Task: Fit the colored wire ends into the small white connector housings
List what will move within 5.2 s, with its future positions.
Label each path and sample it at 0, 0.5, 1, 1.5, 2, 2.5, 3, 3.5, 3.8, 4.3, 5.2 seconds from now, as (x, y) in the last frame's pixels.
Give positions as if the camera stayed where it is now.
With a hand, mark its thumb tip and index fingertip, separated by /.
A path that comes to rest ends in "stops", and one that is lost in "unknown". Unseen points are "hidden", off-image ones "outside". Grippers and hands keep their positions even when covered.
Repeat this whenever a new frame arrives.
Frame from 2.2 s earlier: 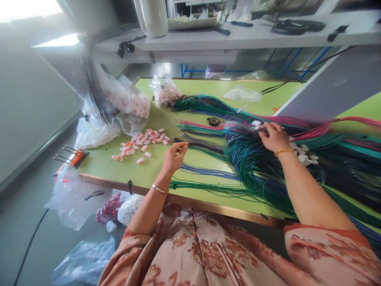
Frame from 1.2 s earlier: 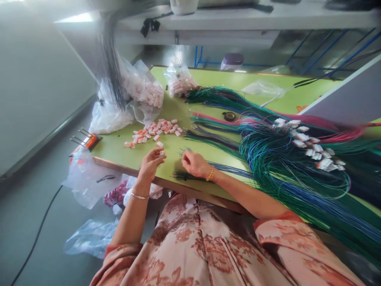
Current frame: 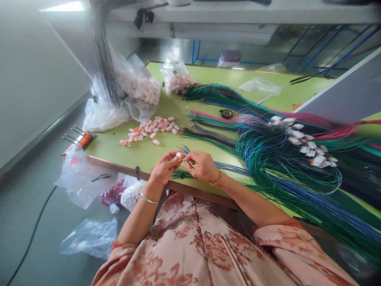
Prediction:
blue wire: hidden hidden hidden (202, 161) (202, 160) (197, 153) (196, 158) (196, 159) (195, 161) (197, 162) (200, 160)
left hand: (180, 157)/(180, 154) (182, 156)/(179, 154) (182, 158)/(178, 156) (179, 158)/(176, 156) (179, 157)/(176, 155) (179, 158)/(177, 155) (181, 155)/(180, 151) (183, 155)/(182, 151) (187, 156)/(183, 154) (188, 155)/(184, 154) (184, 155)/(181, 153)
right hand: (187, 163)/(187, 165) (187, 162)/(185, 163) (191, 152)/(190, 154) (194, 153)/(195, 154) (194, 152)/(193, 152) (180, 146)/(181, 148) (188, 157)/(189, 158) (189, 158)/(189, 160) (187, 159)/(189, 162) (187, 161)/(187, 162) (194, 135)/(193, 135)

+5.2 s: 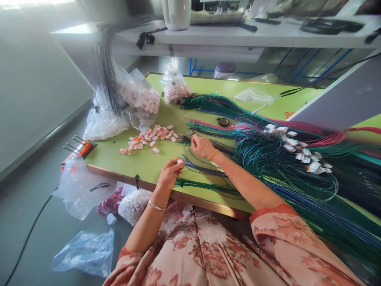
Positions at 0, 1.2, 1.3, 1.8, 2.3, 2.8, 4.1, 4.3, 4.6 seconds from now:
white and orange connector housing: (180, 162) (184, 160) (185, 160) (185, 161) (183, 159) (185, 157) stops
gray wire: (195, 142) (195, 160) (195, 160) (195, 159) (195, 159) (199, 161) hidden hidden hidden
black wire: hidden hidden hidden hidden hidden hidden (191, 148) (195, 152) (197, 159)
left hand: (183, 163)/(180, 161) (185, 162)/(183, 157) (185, 162)/(183, 157) (188, 160)/(184, 159) (187, 159)/(183, 157) (188, 158)/(185, 156) (187, 158)/(184, 155) stops
right hand: (193, 143)/(192, 143) (190, 162)/(193, 166) (191, 162)/(193, 166) (189, 163)/(193, 167) (191, 163)/(192, 166) (196, 150)/(195, 154) (185, 141)/(185, 142) (191, 151)/(192, 153) (194, 157)/(196, 161)

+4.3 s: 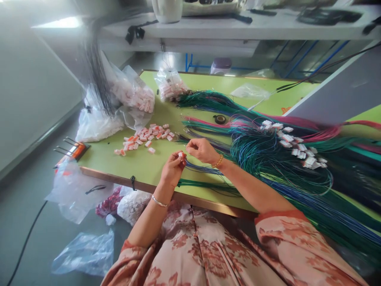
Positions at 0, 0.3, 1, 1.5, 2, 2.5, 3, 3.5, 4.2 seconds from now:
black wire: (192, 152) (194, 159) (194, 160) (196, 159) (203, 159) (202, 159) hidden hidden hidden
dark purple wire: hidden hidden hidden hidden (209, 134) (204, 132) (190, 140) (196, 154) (196, 155)
left hand: (183, 156)/(181, 153) (184, 157)/(182, 153) (189, 158)/(185, 157) (191, 157)/(186, 156) (188, 156)/(185, 154) (188, 156)/(186, 155) (188, 155)/(185, 153) (189, 155)/(187, 151) (191, 155)/(188, 153)
right hand: (187, 150)/(188, 152) (191, 157)/(192, 160) (189, 160)/(192, 163) (189, 160)/(192, 164) (212, 136)/(210, 136) (206, 135)/(205, 135) (189, 141)/(189, 141) (194, 157)/(195, 157) (194, 157)/(194, 159)

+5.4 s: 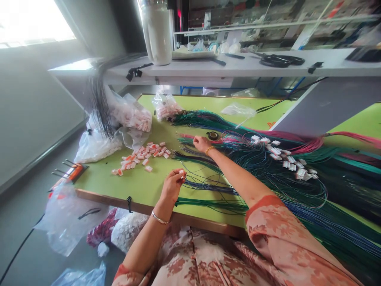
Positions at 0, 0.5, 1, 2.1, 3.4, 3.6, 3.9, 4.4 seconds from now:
white and orange connector housing: (182, 172) (183, 172) (186, 165) (192, 161) (189, 161) stops
green wire: (190, 145) (188, 141) (193, 153) (198, 163) (201, 168) hidden hidden hidden
left hand: (184, 173)/(182, 172) (185, 173)/(183, 171) (188, 165)/(185, 163) (196, 162)/(191, 160) (192, 161)/(189, 159) stops
right hand: (196, 143)/(194, 144) (189, 141)/(188, 142) (192, 156)/(193, 156) (196, 164)/(197, 165) (197, 139)/(195, 140) (196, 139)/(194, 140) (195, 142)/(193, 137) (192, 139)/(192, 140)

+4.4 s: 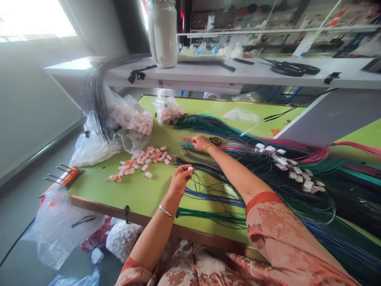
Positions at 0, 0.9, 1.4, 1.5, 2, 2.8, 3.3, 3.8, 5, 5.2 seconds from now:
teal wire: (192, 146) (200, 138) (196, 137) (190, 139) (197, 162) (199, 167) (200, 168) (200, 169) (209, 167) (208, 167)
right hand: (194, 144)/(193, 145) (202, 136)/(200, 137) (198, 136)/(198, 136) (192, 138)/(192, 139) (196, 164)/(197, 165) (197, 168)/(199, 171) (196, 170)/(197, 172) (195, 170)/(195, 172) (200, 140)/(199, 140) (201, 142)/(199, 141)

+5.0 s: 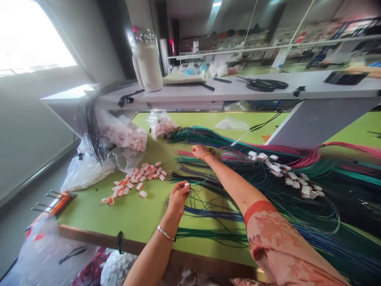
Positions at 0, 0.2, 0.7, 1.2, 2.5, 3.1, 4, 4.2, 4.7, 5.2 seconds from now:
white and orange connector housing: (187, 185) (187, 186) (186, 186) (186, 184) (189, 185) (188, 185) (261, 159) (272, 162) (263, 164) (263, 164)
white and orange connector housing: (143, 194) (143, 194) (143, 194) (143, 194) (143, 194) (143, 194) (143, 194) (143, 194) (143, 194) (144, 202)
pink wire: (189, 153) (190, 154) (179, 150) (189, 172) (196, 182) (195, 184) hidden hidden hidden hidden
left hand: (191, 185)/(187, 184) (191, 185)/(187, 184) (190, 186)/(186, 184) (189, 184)/(185, 182) (192, 186)/(188, 183) (190, 184)/(186, 182) (192, 184)/(190, 178) (183, 180)/(183, 175) (140, 204)/(146, 191) (147, 204)/(146, 198)
right hand: (194, 153)/(193, 153) (196, 155)/(194, 154) (178, 152)/(177, 152) (187, 174)/(188, 175) (192, 184)/(194, 186) (190, 187)/(191, 183) (264, 168)/(264, 159) (265, 167)/(272, 154) (190, 230)/(189, 229) (189, 224)/(187, 225)

